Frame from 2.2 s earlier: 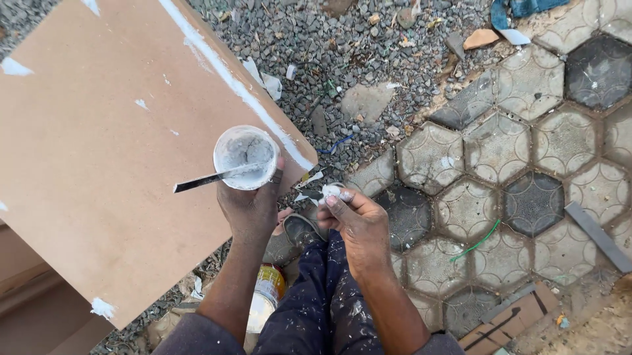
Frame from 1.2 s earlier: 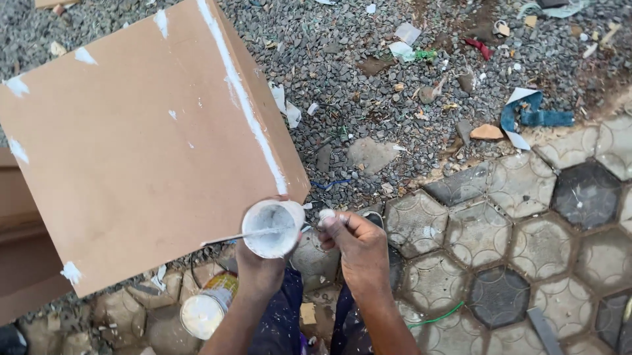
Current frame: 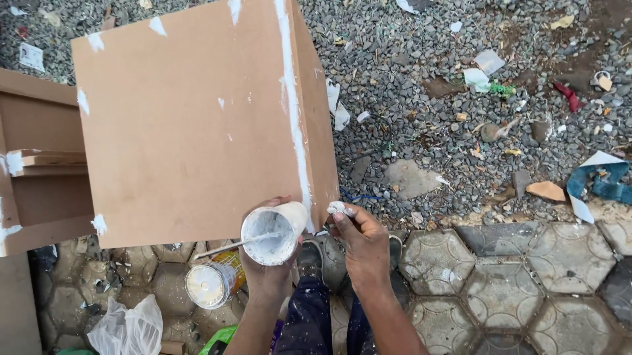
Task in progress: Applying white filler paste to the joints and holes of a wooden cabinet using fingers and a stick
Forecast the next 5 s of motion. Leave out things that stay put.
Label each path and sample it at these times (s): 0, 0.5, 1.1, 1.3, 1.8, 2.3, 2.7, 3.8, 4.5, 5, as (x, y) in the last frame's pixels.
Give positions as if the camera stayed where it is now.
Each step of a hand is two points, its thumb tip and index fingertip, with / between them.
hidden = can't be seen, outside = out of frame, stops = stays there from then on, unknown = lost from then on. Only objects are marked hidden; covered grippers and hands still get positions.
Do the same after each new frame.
white plastic cup of filler with a stick in it: (274, 233) (271, 223) (270, 217) (275, 214) (275, 183) (261, 137) (258, 122) (258, 110) (375, 92) (416, 118)
left hand: (301, 236)/(276, 203) (301, 229)/(281, 211) (299, 222)/(283, 205) (298, 218)/(256, 194) (310, 189)/(273, 169) (291, 138)/(261, 116) (293, 125)/(265, 103) (286, 121)/(259, 91) (377, 82)/(376, 68) (407, 144)/(423, 90)
right hand: (336, 214)/(334, 206) (324, 210)/(320, 205) (334, 227)/(329, 215) (338, 213)/(332, 203) (328, 179)/(326, 183) (324, 137)/(324, 137) (318, 111)/(320, 104) (318, 120)/(309, 105) (378, 107)/(370, 113) (417, 160)/(414, 164)

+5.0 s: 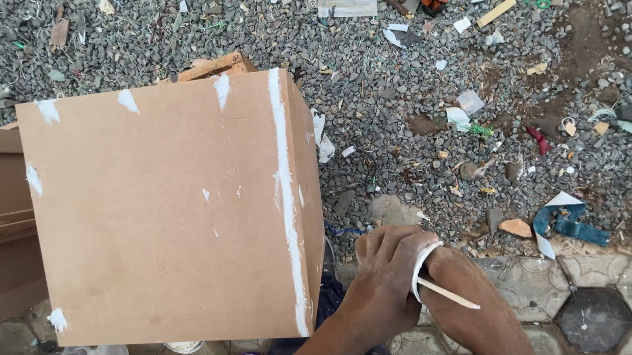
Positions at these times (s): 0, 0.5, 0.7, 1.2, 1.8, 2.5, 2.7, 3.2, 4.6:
white plastic cup of filler with a stick in it: (423, 266) (415, 212) (401, 175) (247, 106) (246, 108) (234, 111) (246, 108) (242, 105) (340, 105)
left hand: (412, 290)/(431, 239) (419, 223)/(403, 187) (402, 178)/(390, 156) (272, 108)/(220, 80) (276, 105)/(226, 90) (268, 110)/(214, 96) (277, 108)/(223, 92) (276, 107)/(223, 93) (349, 99)/(335, 90)
right hand: (416, 281)/(412, 280) (445, 208)/(448, 214) (436, 163)/(436, 172) (353, 130)/(344, 124) (306, 105)/(302, 97) (303, 118)/(297, 118) (313, 110)/(309, 99) (321, 120)/(316, 130) (306, 103)/(302, 97)

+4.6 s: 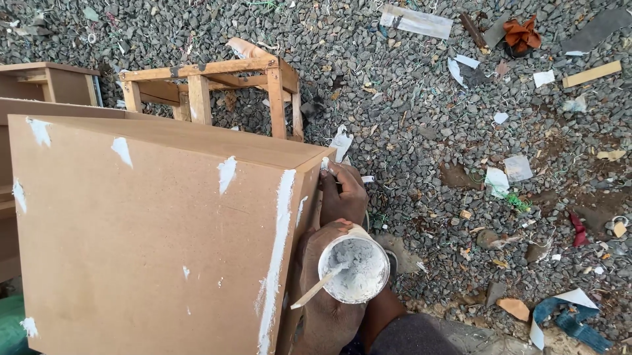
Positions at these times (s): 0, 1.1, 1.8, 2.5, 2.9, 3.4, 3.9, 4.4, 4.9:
white plastic cup of filler with a stick in it: (354, 266) (352, 204) (345, 207) (352, 245) (370, 319) outside outside outside (446, 334)
left hand: (365, 268)/(354, 236) (364, 204)/(349, 191) (358, 218)/(338, 197) (366, 247)/(342, 233) (367, 323)/(364, 302) outside/(367, 338) outside outside outside/(471, 284)
right hand: (329, 173)/(328, 163) (345, 169)/(343, 172) (338, 167)/(338, 155) (345, 209)/(345, 216) (347, 258)/(346, 251) (332, 303)/(329, 298) (364, 322)/(362, 311) outside (452, 332)/(431, 316)

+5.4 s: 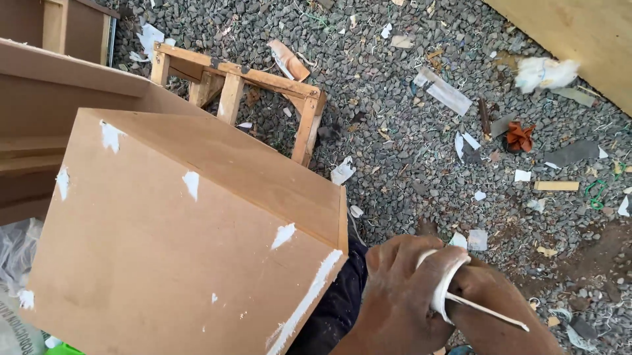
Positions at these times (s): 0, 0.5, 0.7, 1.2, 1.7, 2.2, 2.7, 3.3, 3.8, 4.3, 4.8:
white plastic cup of filler with a stick in it: (444, 281) (332, 143) (326, 135) (344, 152) (331, 162) (334, 163) (333, 166) (335, 161) (334, 160) (345, 152) (345, 155)
left hand: (446, 306)/(462, 251) (341, 163)/(333, 116) (341, 155)/(324, 126) (352, 182)/(342, 137) (335, 191)/(329, 157) (338, 188)/(331, 144) (335, 189)/(330, 166) (341, 186)/(332, 164) (341, 184)/(338, 161) (350, 174)/(340, 152) (351, 173)/(342, 154)
right hand: (429, 300)/(416, 297) (410, 136)/(398, 160) (373, 179)/(370, 177) (355, 213)/(354, 217) (343, 221)/(338, 224) (350, 228)/(350, 239) (345, 238)/(337, 249) (338, 212)/(335, 225) (338, 232)/(339, 245) (347, 211)/(346, 212) (344, 205)/(335, 213)

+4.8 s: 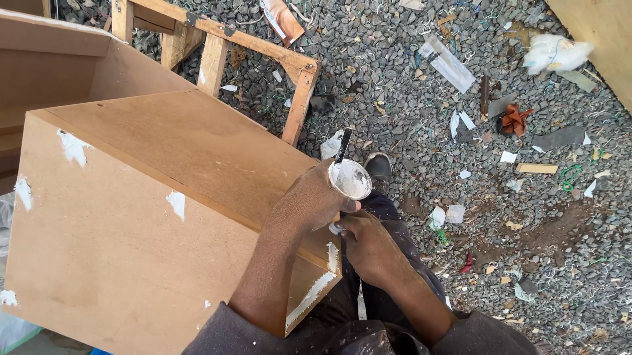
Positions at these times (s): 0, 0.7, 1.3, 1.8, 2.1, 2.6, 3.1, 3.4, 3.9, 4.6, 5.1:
white plastic cup of filler with a stick in it: (350, 179) (342, 176) (353, 171) (352, 169) (356, 172) (356, 190) (379, 161) (412, 165) (454, 196) (452, 215) (442, 228)
left hand: (357, 206)/(345, 173) (352, 203)/(346, 170) (362, 198)/(345, 166) (362, 195)/(346, 167) (360, 201)/(346, 165) (363, 205)/(354, 188) (377, 186)/(381, 145) (429, 185)/(422, 143) (421, 200)/(420, 164) (433, 197)/(423, 186) (421, 197)/(419, 201)
right hand: (345, 228)/(335, 231) (346, 242)/(352, 254) (347, 207)/(341, 204) (343, 210)/(339, 214) (342, 223)/(338, 229) (345, 251)/(331, 248) (422, 190)/(413, 172) (417, 179)/(432, 177) (482, 197)/(473, 195) (465, 222)/(457, 225) (438, 239)/(434, 246)

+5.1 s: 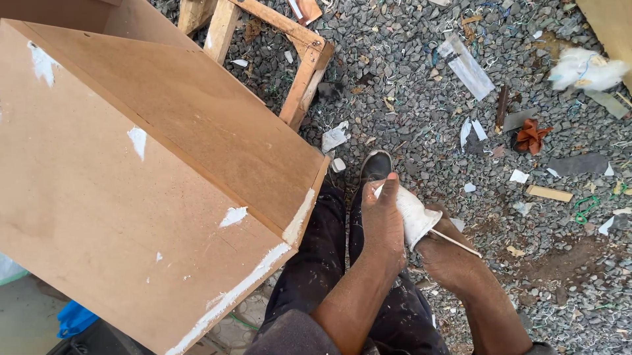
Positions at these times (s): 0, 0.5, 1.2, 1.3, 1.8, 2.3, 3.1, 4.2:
white plastic cup of filler with a stick in it: (412, 213) (402, 207) (355, 129) (339, 115) (332, 126) (319, 154) (325, 145) (320, 141)
left hand: (393, 175)/(393, 183) (369, 179)/(377, 181) (342, 99)/(351, 112) (338, 91)/(341, 101) (338, 109)/(334, 117) (309, 137)/(307, 146) (325, 132)/(321, 136) (320, 121)/(316, 127)
right hand: (406, 225)/(401, 232) (410, 214)/(414, 205) (394, 150)/(397, 149) (381, 135)/(383, 134) (335, 158)/(334, 157) (322, 166)/(323, 165) (316, 169)/(313, 178) (327, 164)/(322, 164)

